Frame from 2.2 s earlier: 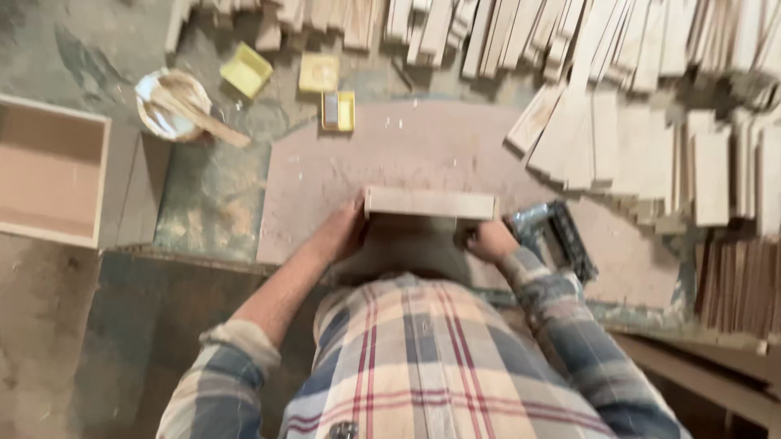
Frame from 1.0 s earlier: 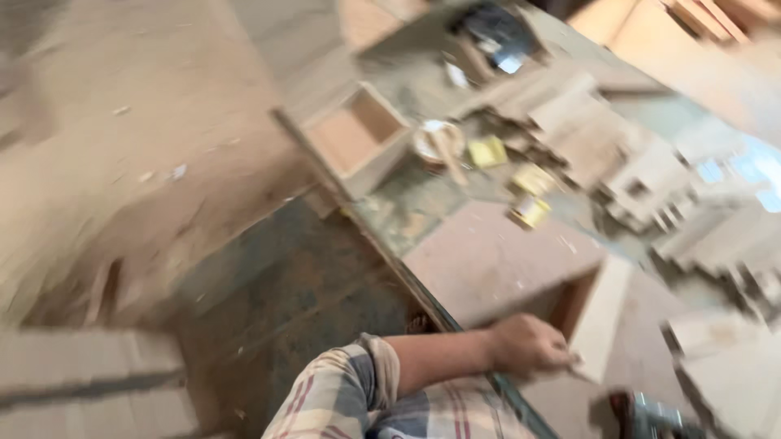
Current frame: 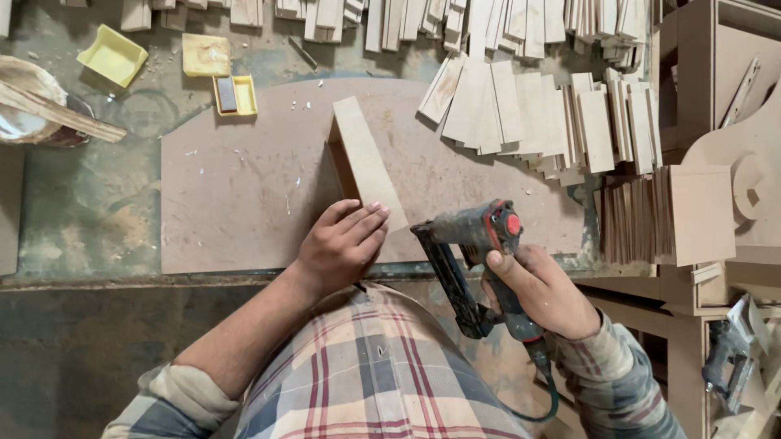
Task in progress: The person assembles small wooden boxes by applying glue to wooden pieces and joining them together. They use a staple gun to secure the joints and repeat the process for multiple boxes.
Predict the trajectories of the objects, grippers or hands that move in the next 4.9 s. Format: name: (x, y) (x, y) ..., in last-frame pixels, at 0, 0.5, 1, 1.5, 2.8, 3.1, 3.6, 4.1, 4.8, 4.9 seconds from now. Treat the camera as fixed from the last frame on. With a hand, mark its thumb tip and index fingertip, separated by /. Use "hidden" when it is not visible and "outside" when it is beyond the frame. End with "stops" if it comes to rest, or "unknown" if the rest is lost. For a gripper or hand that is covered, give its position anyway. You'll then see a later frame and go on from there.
small square wooden box: (360, 165) (377, 162) (377, 156) (369, 160) (313, 186) (341, 165) (330, 157) (337, 163) stops
pneumatic staple gun with red cap: (482, 259) (477, 251) (484, 249) (470, 251) (454, 203) (454, 203) (454, 203) (468, 203) (454, 252) (445, 249)
left hand: (381, 232)/(384, 225) (397, 229)/(399, 223) (401, 229)/(410, 214) (403, 236)/(403, 193) (283, 233)/(255, 202) (307, 227)/(305, 196) (345, 237)/(348, 216) (357, 235)/(345, 231) (360, 230)/(348, 235) (361, 229)/(349, 235)
right hand: (495, 254)/(495, 287) (486, 245)/(497, 278) (496, 239)/(500, 277) (482, 243)/(493, 281) (384, 220)/(387, 200) (376, 229)/(375, 196) (372, 231)/(358, 212) (450, 223)/(478, 195) (483, 245)/(475, 280) (472, 245)/(469, 281)

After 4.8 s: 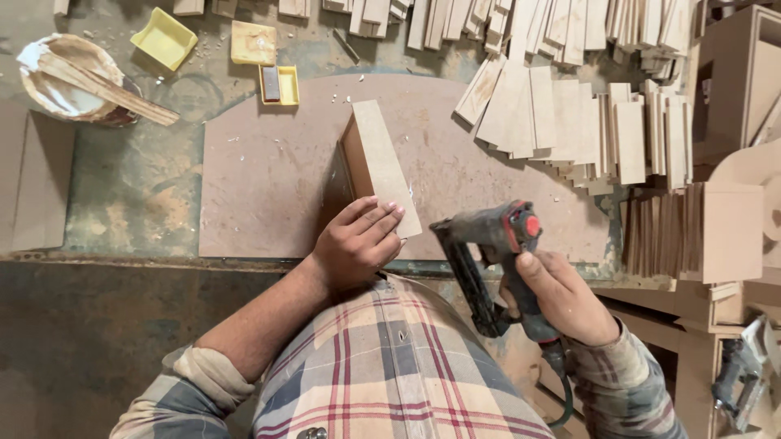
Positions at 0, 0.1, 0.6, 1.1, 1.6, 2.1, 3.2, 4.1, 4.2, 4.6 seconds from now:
small square wooden box: (376, 165) (376, 164) (375, 161) (376, 161) (375, 166) (379, 165) (343, 194) (382, 167) stops
pneumatic staple gun with red cap: (494, 261) (486, 258) (481, 260) (474, 263) (476, 270) (462, 272) (496, 218) (489, 212) stops
left hand: (399, 235)/(386, 239) (400, 235)/(386, 240) (404, 229)/(392, 239) (397, 232)/(398, 231) (401, 240)/(404, 219) (398, 234)/(409, 214) (354, 221)/(301, 162) (387, 247)/(386, 208) (388, 245)/(388, 220) (385, 244)/(387, 233)
right hand: (522, 254)/(510, 287) (513, 254)/(505, 289) (505, 254)/(499, 287) (504, 255)/(497, 289) (509, 256)/(492, 284) (492, 261)/(490, 295) (492, 230)/(512, 216) (404, 244)/(420, 205) (403, 241)/(416, 205) (406, 240)/(403, 225)

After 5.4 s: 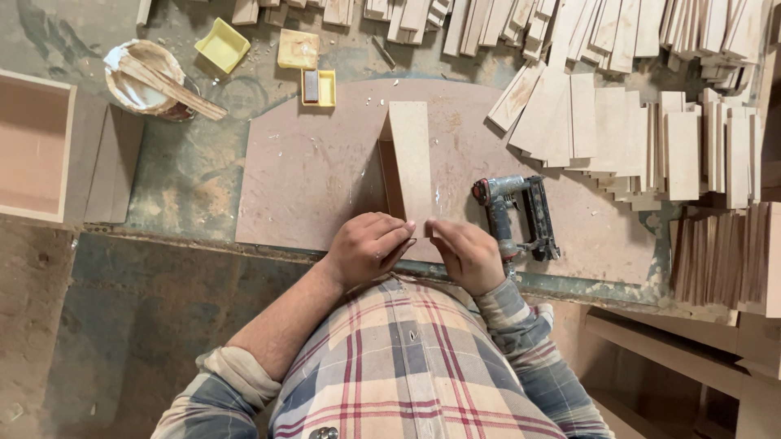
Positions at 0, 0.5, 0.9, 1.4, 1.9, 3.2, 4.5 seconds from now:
small square wooden box: (405, 168) (404, 166) (408, 164) (407, 169) (412, 166) (370, 189) (422, 171)
pneumatic staple gun with red cap: (517, 213) (515, 212) (501, 259) (494, 265) (504, 264) (515, 207) (515, 209)
left hand: (411, 240)/(411, 229) (424, 242)/(407, 234) (417, 238)/(415, 228) (425, 237)/(423, 233) (426, 246)/(425, 231) (343, 226)/(345, 213) (412, 241)/(415, 230)
right hand: (439, 240)/(439, 220) (489, 229)/(524, 201) (512, 245)/(503, 266) (512, 257)/(518, 299) (521, 263)/(521, 298) (478, 229)/(491, 199) (458, 233)/(470, 204)

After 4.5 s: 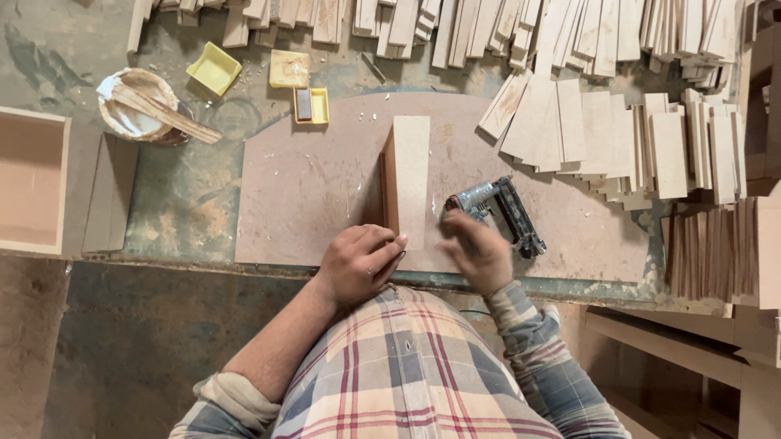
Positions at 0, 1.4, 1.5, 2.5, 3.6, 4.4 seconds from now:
small square wooden box: (406, 183) (368, 190) (365, 190) (353, 187) (339, 193) (329, 229)
pneumatic staple gun with red cap: (498, 215) (486, 276) (486, 276) (486, 274) (468, 273) (541, 211)
left hand: (400, 251)/(403, 241) (416, 253)/(411, 245) (415, 253)/(411, 245) (417, 253)/(412, 241) (413, 253)/(415, 223) (341, 240)/(311, 208)
right hand: (445, 241)/(455, 212) (513, 269)/(508, 308) (514, 269)/(507, 303) (517, 265)/(510, 296) (500, 264)/(498, 292) (519, 222)/(543, 209)

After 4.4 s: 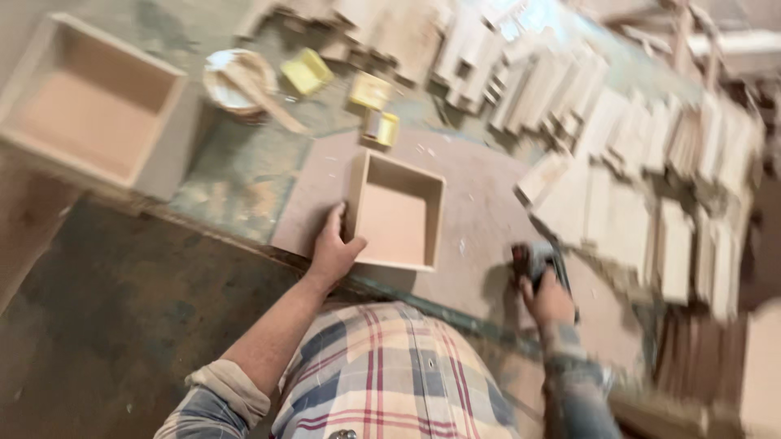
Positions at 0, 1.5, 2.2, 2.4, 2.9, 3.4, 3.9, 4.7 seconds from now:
small square wooden box: (395, 212) (122, 134) (141, 130) (138, 127) (29, 51) stops
pneumatic staple gun with red cap: (543, 273) hidden hidden hidden (527, 247) (527, 247) (545, 277) (527, 275)
left hand: (366, 240)/(345, 204) (77, 158)/(123, 131) (194, 183)/(141, 176) (180, 182)/(143, 177) (128, 173)/(105, 164) (214, 202)/(221, 210) (394, 237)/(395, 239) (520, 155)/(521, 122)
right hand: (519, 279)/(541, 275) (280, 172)/(263, 157) (266, 145)/(267, 82) (258, 141)/(256, 82) (217, 134)/(220, 76) (389, 250)/(390, 245) (519, 252)/(533, 250) (496, 218)/(532, 197)

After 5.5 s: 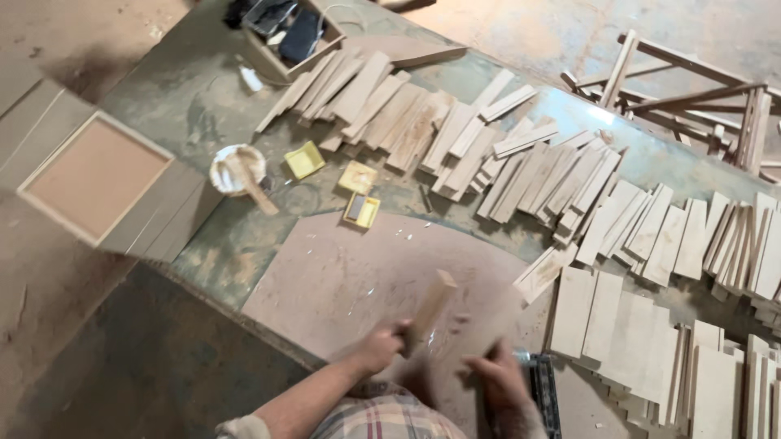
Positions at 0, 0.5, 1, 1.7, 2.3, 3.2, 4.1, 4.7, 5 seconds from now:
bunch of pale wooden strips: (458, 320) (393, 319) (369, 323) (382, 326) (399, 340) (390, 337) (372, 312) (357, 314) (335, 316)
left hand: (406, 340)/(419, 329) (384, 356)/(381, 314) (349, 333)/(359, 301) (360, 334)/(375, 312) (376, 352)/(386, 332) (377, 365)/(376, 327) (354, 304)/(355, 316) (335, 314)/(340, 327) (310, 318)/(311, 329)
right hand: (470, 357)/(481, 322) (402, 347)/(404, 305) (367, 343)/(382, 300) (373, 341)/(384, 300) (387, 350)/(398, 314) (383, 355)/(390, 314) (392, 367)/(413, 332) (394, 359)/(401, 323) (374, 349)/(382, 306)

